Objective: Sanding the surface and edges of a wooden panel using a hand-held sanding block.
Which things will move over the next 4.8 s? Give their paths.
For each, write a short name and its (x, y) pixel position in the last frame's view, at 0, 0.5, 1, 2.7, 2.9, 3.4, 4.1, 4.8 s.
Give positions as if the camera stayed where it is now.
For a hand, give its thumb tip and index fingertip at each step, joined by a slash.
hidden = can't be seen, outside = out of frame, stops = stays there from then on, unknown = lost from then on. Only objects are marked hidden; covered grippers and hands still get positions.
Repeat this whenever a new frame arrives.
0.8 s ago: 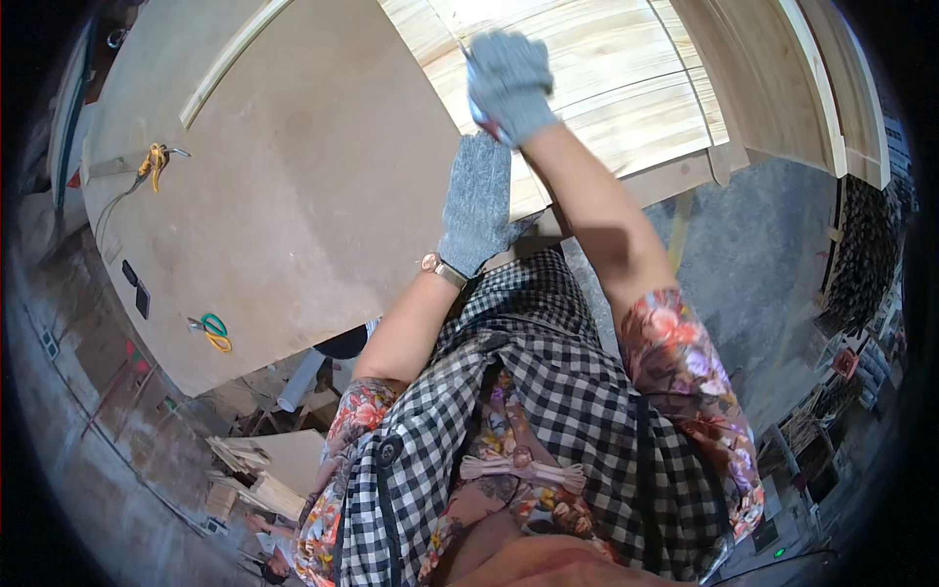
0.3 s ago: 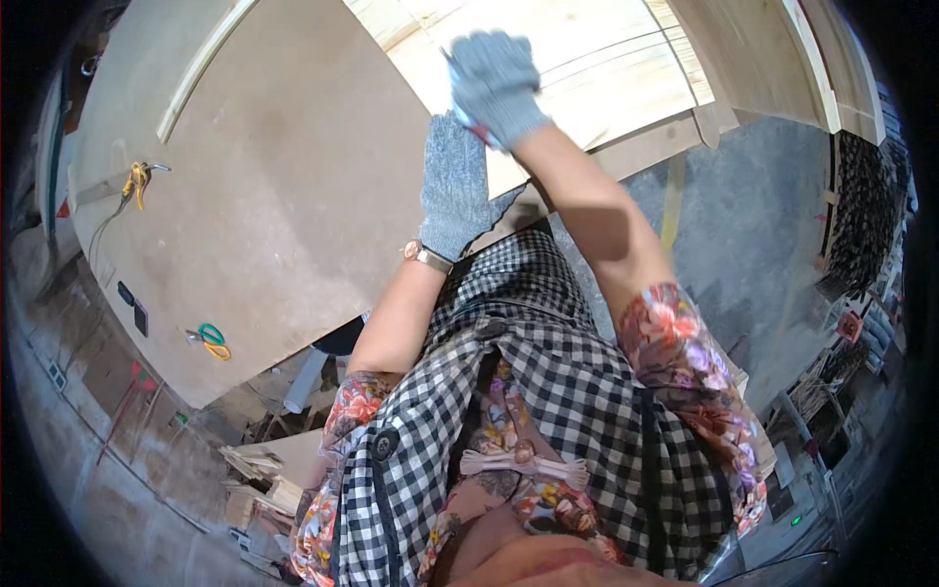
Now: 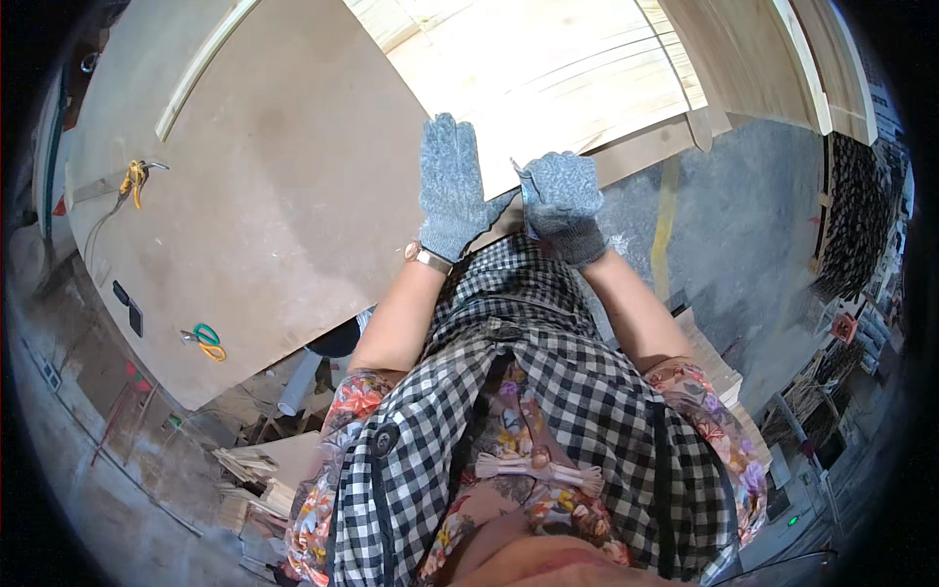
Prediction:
folded blue and red sandpaper: (525, 188) (521, 179) (519, 113) (483, 38) (492, 49) (503, 128) (515, 70) outside
left hand: (517, 184)/(472, 125) (513, 186)/(470, 123) (520, 186)/(475, 130) (498, 256)/(495, 228) (498, 251)/(498, 236) (509, 255)/(505, 225) (514, 295)/(523, 273) (521, 290)/(530, 267)
right hand: (521, 170)/(523, 164) (516, 157)/(518, 150) (498, 76)/(511, 72) outside outside (499, 80)/(503, 70) (521, 51)/(529, 36) outside

